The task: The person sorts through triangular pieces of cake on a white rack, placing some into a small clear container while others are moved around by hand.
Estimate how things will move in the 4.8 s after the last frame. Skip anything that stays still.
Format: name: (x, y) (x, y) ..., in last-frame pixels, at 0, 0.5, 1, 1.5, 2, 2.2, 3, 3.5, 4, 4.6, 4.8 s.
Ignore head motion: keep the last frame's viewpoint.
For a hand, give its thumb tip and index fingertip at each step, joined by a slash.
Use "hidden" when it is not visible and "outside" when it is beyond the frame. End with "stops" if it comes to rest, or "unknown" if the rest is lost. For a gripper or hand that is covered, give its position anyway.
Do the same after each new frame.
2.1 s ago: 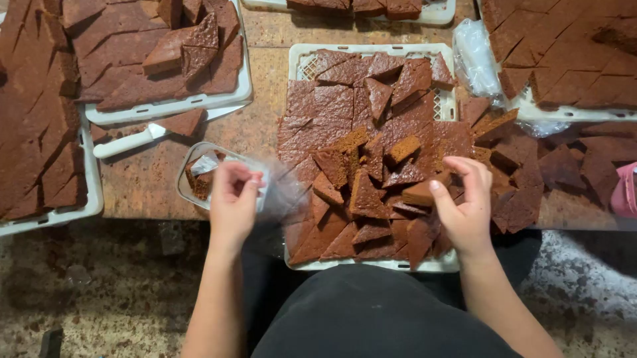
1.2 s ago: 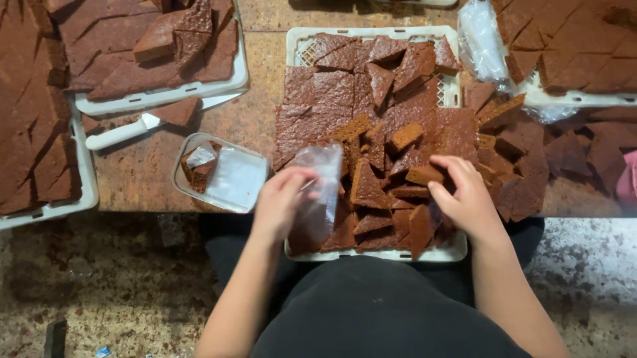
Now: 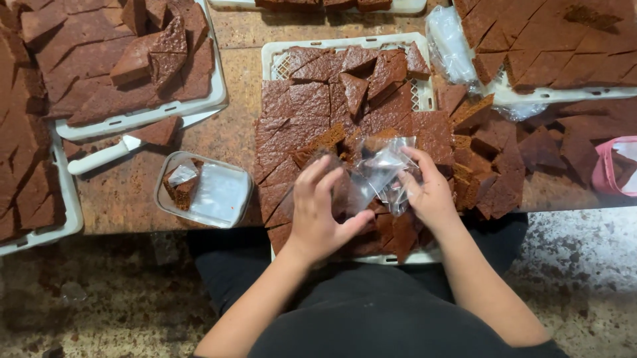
clear plastic bag: (386, 171) (424, 62) hidden hidden hidden hidden hidden hidden hidden hidden hidden
clear plastic bag: (338, 184) (348, 167) (335, 200) (335, 201) (341, 203) (344, 226) (337, 223) (374, 213) hidden hidden hidden
crumpled plastic scrap: (182, 175) (182, 175) (182, 175) (182, 175) (182, 175) (182, 175) (182, 175) (182, 175) (193, 183) (92, 249) hidden
triangular cake piece: (388, 179) (403, 73) hidden hidden hidden hidden hidden hidden hidden hidden hidden
triangular cake piece: (383, 137) (383, 137) (416, 133) (408, 161) (383, 171) (387, 170) (379, 173) (372, 203) hidden hidden hidden
left hand: (371, 213)/(340, 172) (342, 188)/(341, 186) (319, 184)/(316, 173) (334, 190)/(326, 188) (335, 187)/(345, 190) (346, 202)/(346, 193) (340, 211)/(349, 201) (349, 238)/(364, 230) (209, 185)/(198, 178) (94, 265)/(86, 263) (182, 268)/(180, 282)
right hand: (402, 171)/(405, 147) (445, 150)/(456, 89) (421, 134)/(441, 111) (423, 158)/(431, 137) (395, 176)/(396, 153) (397, 174)/(400, 153) (392, 180)/(392, 160) (388, 202)/(364, 189) (385, 186)/(378, 164) (401, 184)/(397, 165) (397, 177)/(397, 153)

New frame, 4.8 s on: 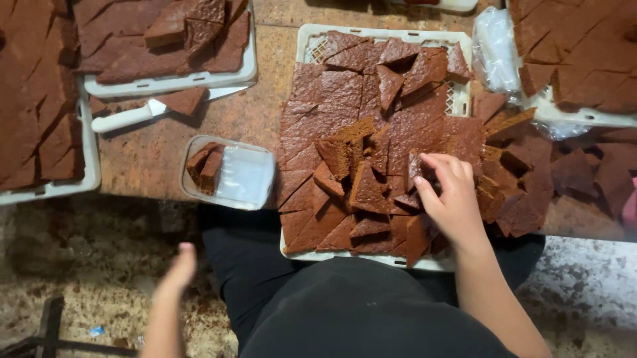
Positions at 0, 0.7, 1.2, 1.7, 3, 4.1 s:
clear plastic bag: hidden (247, 174) (294, 184) (384, 175) (358, 174) hidden
clear plastic bag: hidden hidden hidden hidden (239, 123) (341, 210)
triangular cake piece: (415, 169) (418, 179) (345, 197) (374, 182) (350, 171) hidden
triangular cake piece: (367, 191) (367, 191) hidden hidden hidden (360, 229)
left hand: (187, 242)/(183, 255) (266, 192)/(262, 186) (299, 206)/(321, 172) (328, 212)/(341, 191) (367, 241)/(395, 213) (306, 157)/(349, 186)
right hand: (419, 180)/(422, 156) (413, 188)/(421, 165) (360, 212)/(366, 183) (404, 186)/(401, 142) (362, 198)/(368, 207) (364, 195)/(368, 205)

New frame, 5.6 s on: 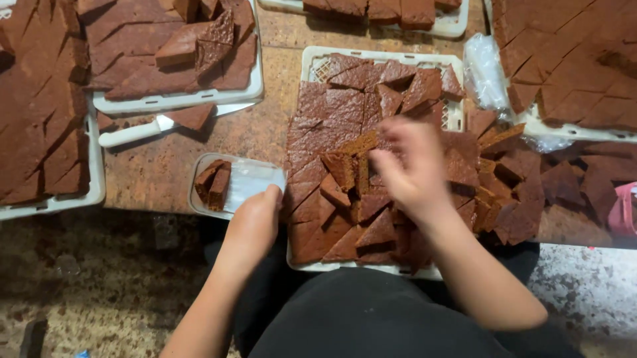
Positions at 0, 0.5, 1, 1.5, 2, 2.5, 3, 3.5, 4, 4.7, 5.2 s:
clear plastic bag: (261, 184) (291, 186) (410, 59) hidden hidden hidden hidden hidden hidden hidden hidden
clear plastic bag: hidden hidden (261, 185) (282, 185) (304, 176) (309, 206) (341, 228) hidden hidden hidden hidden
clear plastic bag: hidden hidden hidden hidden hidden hidden hidden (263, 182) (293, 184) hidden hidden
clear plastic bag: hidden hidden hidden hidden hidden hidden hidden hidden hidden (261, 185) (282, 171)
triangular cake piece: (338, 169) (325, 183) (417, 24) hidden hidden hidden hidden hidden hidden hidden hidden
triangular cake piece: (333, 191) (333, 191) (333, 191) (318, 189) (336, 179) (340, 203) hidden hidden hidden hidden hidden
left hand: (275, 207)/(276, 204) (287, 191)/(301, 167) (275, 208)/(284, 195) (291, 205)/(299, 181) (313, 190)/(332, 154) (356, 225)/(384, 220) (358, 263)/(392, 266) (279, 201)/(279, 195) (286, 196)/(302, 175) (286, 207)/(277, 202) (301, 204)/(315, 170)
right hand: (371, 150)/(377, 131) (346, 206)/(336, 185) (421, 149)/(432, 105) (335, 202)/(323, 182) (354, 202)/(348, 190) (350, 216)/(335, 188) (344, 232)/(327, 222) (349, 200)/(323, 196) (371, 198)/(354, 174) (331, 209)/(337, 179) (332, 218)/(317, 198)

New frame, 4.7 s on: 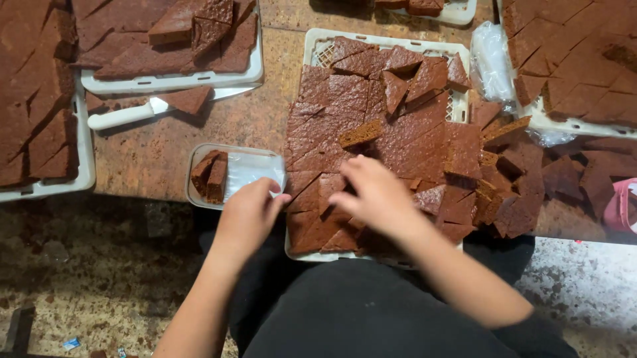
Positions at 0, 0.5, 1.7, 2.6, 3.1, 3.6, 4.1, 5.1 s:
clear plastic bag: (261, 174) (284, 160) hidden hidden hidden hidden hidden hidden
clear plastic bag: hidden hidden hidden (282, 179) (426, 104) hidden hidden hidden
clear plastic bag: hidden hidden hidden hidden hidden (278, 178) (357, 182) hidden
orange-sided cake wedge: (360, 134) (360, 134) (355, 193) hidden hidden hidden hidden hidden
triangular cake piece: hidden (376, 191) hidden (366, 188) (430, 85) hidden hidden hidden
triangular cake piece: (377, 225) (377, 225) (377, 225) (377, 225) (377, 225) (395, 194) (363, 191) hidden
glossy triangular cake piece: (430, 200) (430, 200) (430, 200) (430, 200) (430, 200) (430, 200) (430, 200) (361, 201)
left hand: (286, 198)/(277, 192) (303, 195)/(318, 160) (348, 205)/(365, 170) (292, 195)/(301, 180) (294, 198)/(313, 169) (285, 193)/(280, 188) (372, 228)/(394, 214) (336, 203)/(356, 171)
right hand: (332, 201)/(338, 170) (334, 210)/(320, 190) (359, 206)/(341, 185) (375, 203)/(369, 185) (429, 179)/(427, 135) (391, 200)/(393, 182) (382, 215)/(359, 187) (357, 215)/(354, 189)

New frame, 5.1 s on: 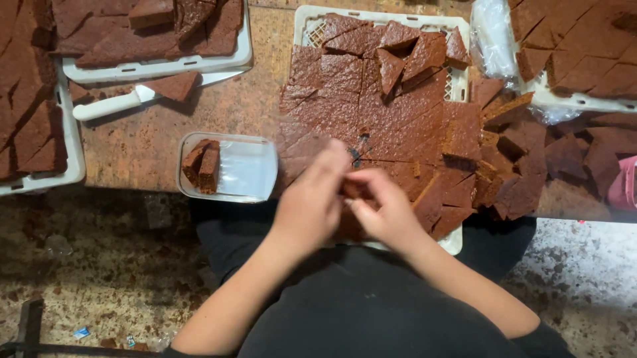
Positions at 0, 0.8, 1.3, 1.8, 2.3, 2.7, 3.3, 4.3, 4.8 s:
clear plastic bag: hidden (250, 165) (250, 166) (251, 168) (252, 166) (255, 166) (250, 169) (384, 176) hidden
flat cake piece: (428, 202) (425, 185) (407, 184) stops
triangular cake piece: hidden hidden hidden hidden (410, 144) (411, 152) (413, 148) (374, 161) hidden
left hand: (330, 190)/(349, 156) (260, 170)/(259, 183) (259, 171)/(262, 178) (252, 173)/(254, 183) (255, 172)/(254, 187) (256, 170)/(255, 183) (246, 176)/(249, 181) (374, 226)/(404, 208) (260, 177)/(266, 174)
right hand: (353, 201)/(349, 175) (456, 206)/(446, 192) (422, 215)/(423, 208) (438, 232)/(415, 205) (437, 172)/(415, 155) (486, 171)/(491, 173) (401, 156)/(408, 143) (390, 173)/(392, 152) (482, 184)/(486, 180)

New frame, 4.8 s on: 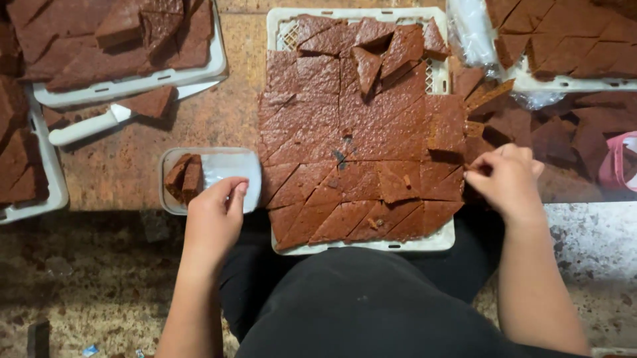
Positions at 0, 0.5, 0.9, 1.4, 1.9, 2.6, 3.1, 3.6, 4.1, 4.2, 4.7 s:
clear plastic bag: (233, 175) (231, 176) (249, 178) (300, 160) hidden hidden hidden hidden hidden hidden hidden
clear plastic bag: hidden hidden hidden hidden (233, 174) (285, 125) (397, 107) hidden hidden hidden hidden
clear plastic bag: hidden hidden hidden hidden hidden hidden hidden (233, 178) (230, 172) (231, 171) (323, 141)
flat cake piece: (398, 183) (398, 183) (386, 187) (356, 186) hidden hidden hidden hidden hidden hidden hidden
broad cake piece: (446, 123) (446, 123) (446, 123) (446, 123) (446, 123) (337, 178) (399, 93) hidden hidden hidden hidden
long orange-sided cake wedge: (491, 94) (491, 94) (491, 94) (491, 94) (491, 94) (491, 94) (491, 94) (500, 109) (481, 95) (488, 90) (361, 167)
left hand: (242, 187)/(248, 184) (241, 181)/(227, 178) (269, 196)/(275, 188) (335, 194)/(353, 152) (251, 198)/(251, 201) (321, 195)/(335, 152) (292, 174)/(306, 158) (235, 199)/(237, 198) (238, 193)/(256, 172) (242, 194)/(259, 172) (346, 185)/(375, 162)
right hand: (470, 174)/(474, 170) (432, 180)/(413, 174) (383, 210)/(364, 161) (355, 202)/(348, 174) (453, 126)/(482, 86) (351, 195)/(331, 174) (405, 142)/(397, 121) (576, 105)/(581, 86) (471, 103)/(493, 89) (482, 105)/(498, 96) (367, 185)/(363, 164)

